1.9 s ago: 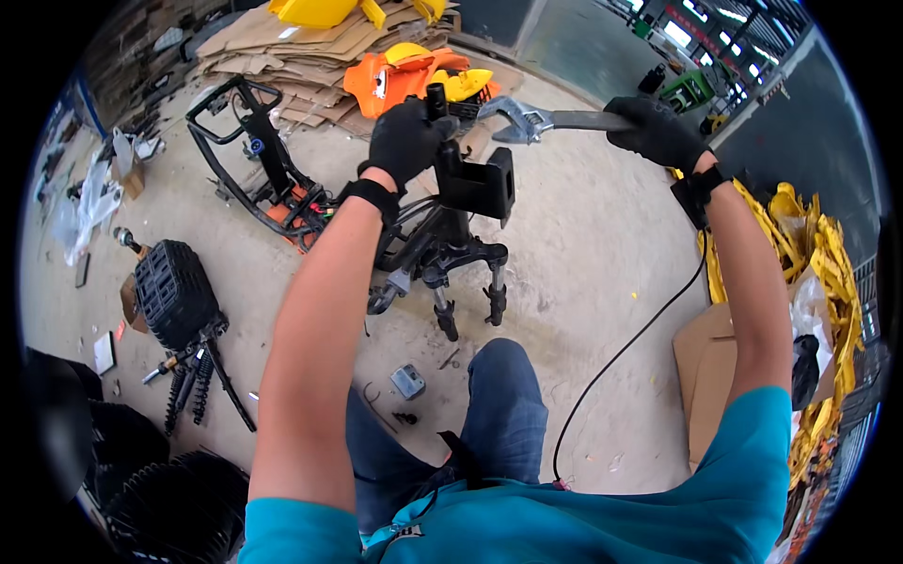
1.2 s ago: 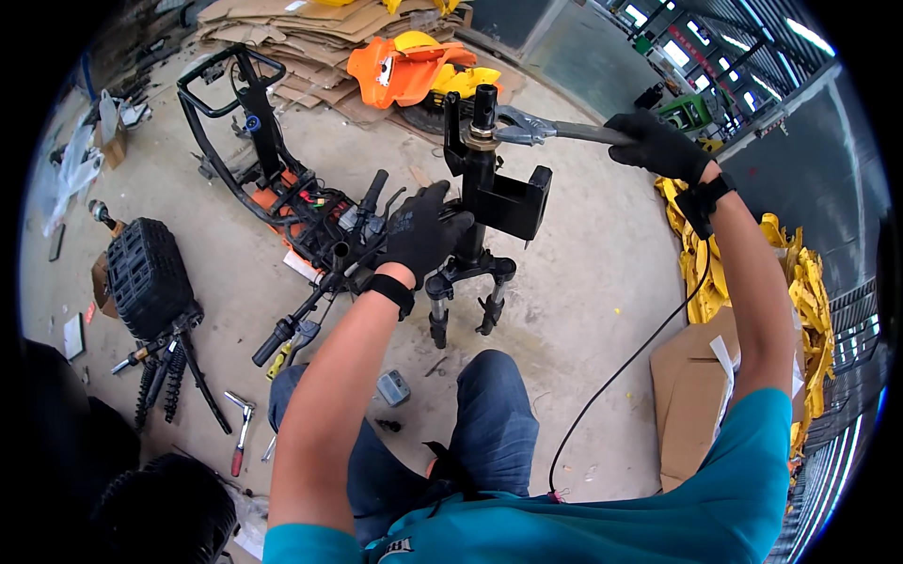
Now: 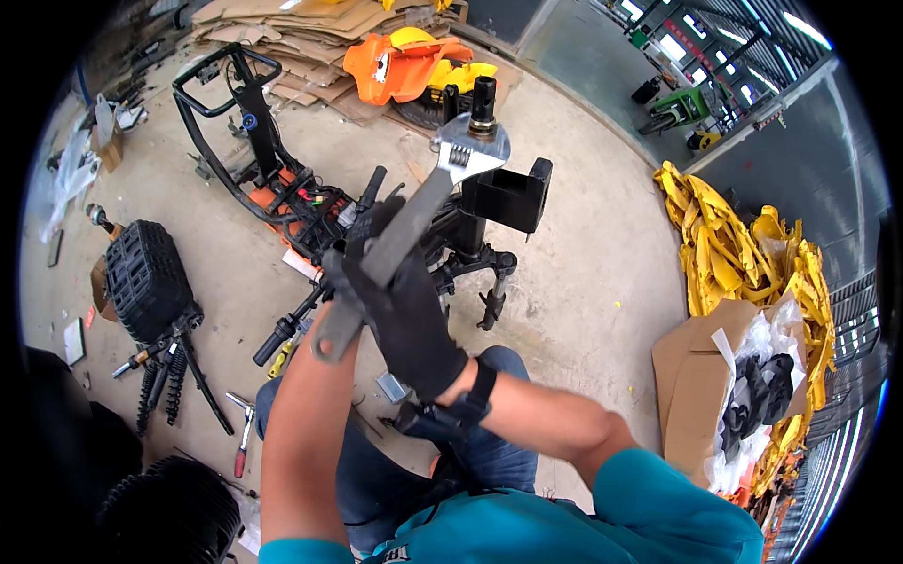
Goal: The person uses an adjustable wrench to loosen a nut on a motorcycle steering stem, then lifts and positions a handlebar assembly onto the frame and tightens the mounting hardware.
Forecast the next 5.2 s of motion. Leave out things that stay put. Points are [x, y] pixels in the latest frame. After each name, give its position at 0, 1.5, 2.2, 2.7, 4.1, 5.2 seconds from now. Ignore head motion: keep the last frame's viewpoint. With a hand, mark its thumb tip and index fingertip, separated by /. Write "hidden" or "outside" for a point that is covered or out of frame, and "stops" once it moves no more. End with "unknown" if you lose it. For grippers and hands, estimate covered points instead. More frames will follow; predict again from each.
large adjustable wrench: [409, 228] [579, 131] [590, 137] [569, 136] [694, 210] [579, 131]
left hand: [407, 218]/[406, 207] [441, 240]/[427, 206] [439, 241]/[427, 205] [440, 242]/[427, 207] [418, 255]/[399, 232] [419, 253]/[400, 224]
right hand: [342, 264]/[366, 245] [630, 160]/[636, 160] [637, 173]/[644, 169] [621, 169]/[633, 168] [655, 239]/[672, 220] [631, 162]/[634, 156]

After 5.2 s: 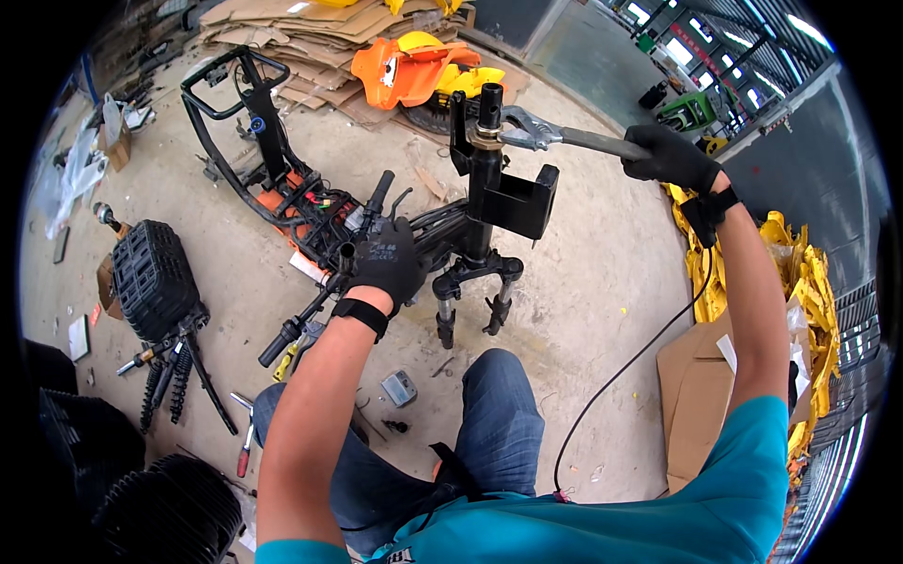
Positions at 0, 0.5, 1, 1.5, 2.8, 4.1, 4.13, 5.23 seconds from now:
large adjustable wrench: [581, 138] [576, 133] [492, 242] [597, 242] [562, 184] [593, 147] [592, 146] [538, 213]
left hand: [422, 259]/[403, 230] [431, 260]/[410, 229] [419, 258]/[405, 227] [420, 261]/[403, 227] [439, 262]/[421, 206] [438, 263]/[422, 209] stops
right hand: [633, 170]/[636, 163] [627, 154]/[632, 146] [450, 330]/[472, 306] [574, 311]/[582, 295] [605, 265]/[609, 243] [626, 176]/[638, 173] [624, 174]/[636, 170] [542, 299]/[556, 275]

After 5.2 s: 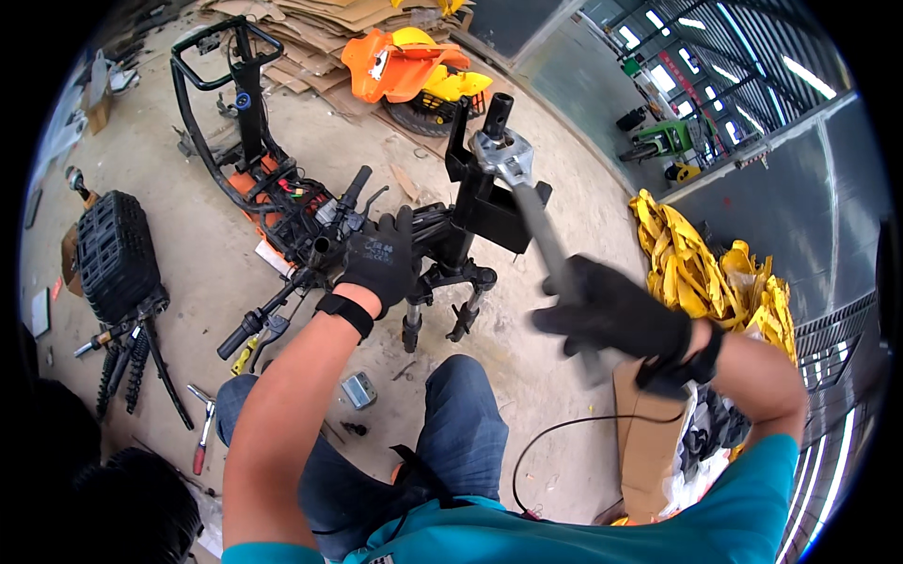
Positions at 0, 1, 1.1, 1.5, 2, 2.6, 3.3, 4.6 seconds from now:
large adjustable wrench: [539, 228] [610, 172] [599, 165] [578, 155] [566, 180] [462, 263] [598, 173] [589, 146]
right hand: [536, 316]/[548, 292] [619, 202]/[635, 206] [618, 190]/[632, 188] [603, 175]/[618, 172] [613, 252]/[613, 230] [404, 321]/[419, 295] [621, 201]/[631, 196] [620, 168]/[625, 157]

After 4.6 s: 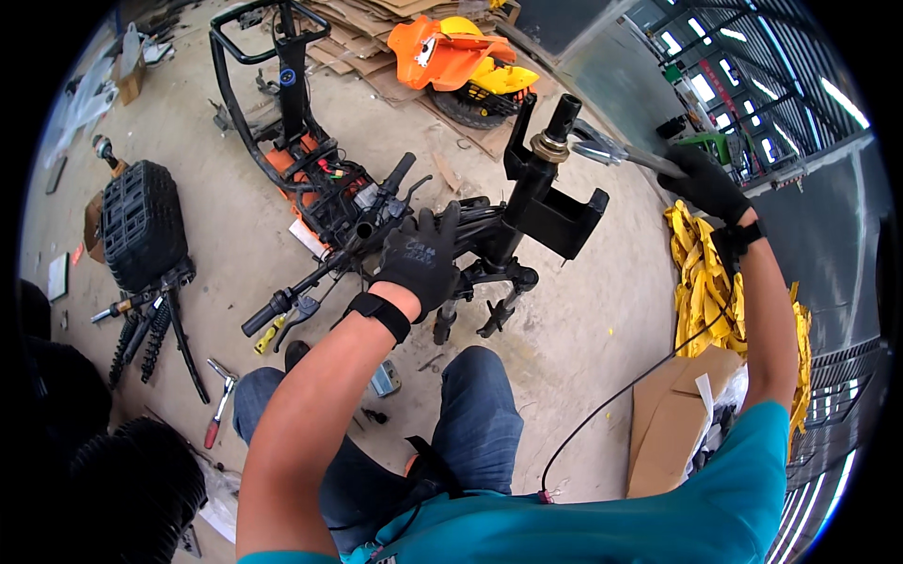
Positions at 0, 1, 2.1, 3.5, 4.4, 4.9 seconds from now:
large adjustable wrench: [638, 157] [612, 201] [531, 383] [405, 374] stops
small black stem collar: [380, 417] [380, 417] [380, 417] [378, 409] [618, 96] [565, 102]
left hand: [448, 269]/[447, 206] [445, 260]/[441, 204] [422, 178]/[415, 157] [376, 304]/[361, 284] [408, 265]/[405, 236] [413, 270]/[412, 239]
right hand: [663, 180]/[668, 169] [641, 279]/[646, 256] [535, 419]/[543, 407] [374, 421]/[377, 409] [608, 119]/[607, 82] [564, 110]/[560, 79]

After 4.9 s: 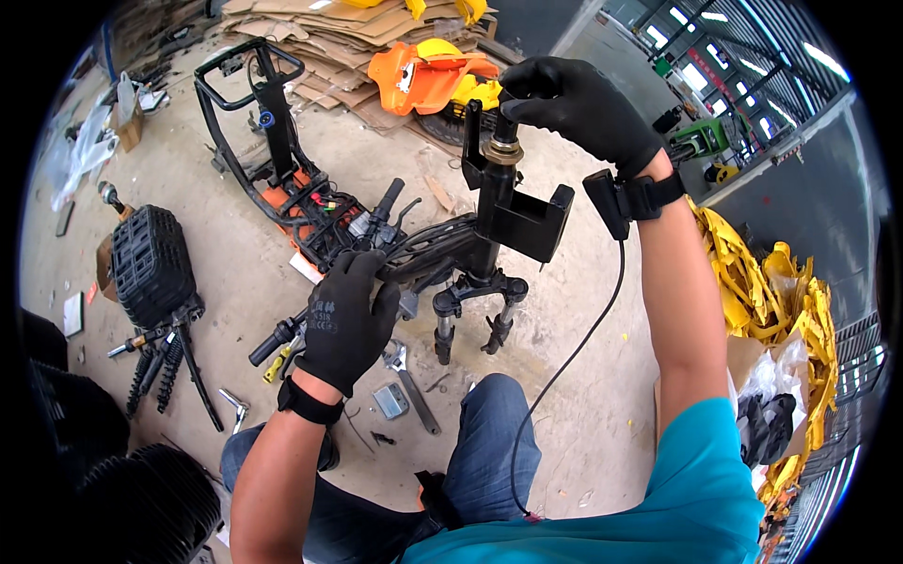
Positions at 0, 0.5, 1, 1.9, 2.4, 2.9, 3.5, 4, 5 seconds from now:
black handlebar assembly with cables: [343, 262] [343, 262] [343, 262] [343, 262] [332, 268] [296, 235] [225, 144] [242, 73] [283, 0]
small black stem collar: [508, 102] [504, 133] stops
left hand: [387, 288]/[382, 258] [389, 292]/[384, 261] [408, 348]/[402, 337] [263, 297]/[254, 291] [329, 329]/[325, 327] [284, 288]/[282, 288] [168, 207]/[163, 196] [115, 116]/[118, 97] outside
right hand: [513, 110]/[507, 81] [533, 137]/[522, 100] [507, 272]/[492, 246] [370, 332]/[369, 310] [342, 271]/[346, 236] [335, 252]/[329, 225] [459, 294]/[454, 245] [394, 101]/[388, 102] [293, 66]/[324, 43]

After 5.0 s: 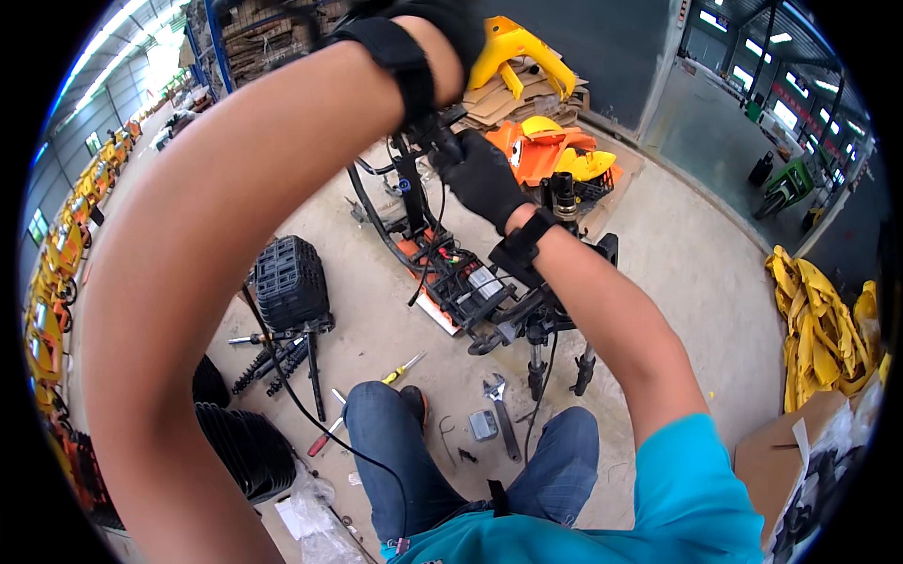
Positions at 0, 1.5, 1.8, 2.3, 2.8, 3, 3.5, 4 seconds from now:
black handlebar assembly with cables: [416, 120] [491, 87] [474, 78] [448, 87] [405, 128] [380, 150] [351, 158] [376, 175]
left hand: [439, 55]/[447, 43] [345, 170]/[329, 130] [312, 182]/[288, 141] [288, 197]/[259, 156] [247, 221]/[217, 190] [227, 238]/[196, 201] [82, 122]/[103, 84] [371, 246]/[374, 195]
right hand: [425, 157]/[442, 142] [510, 106]/[496, 125] [501, 107]/[488, 115] [521, 190]/[514, 155] [392, 212]/[428, 167] [374, 225]/[408, 192] [362, 237]/[383, 226] [420, 262]/[424, 269]

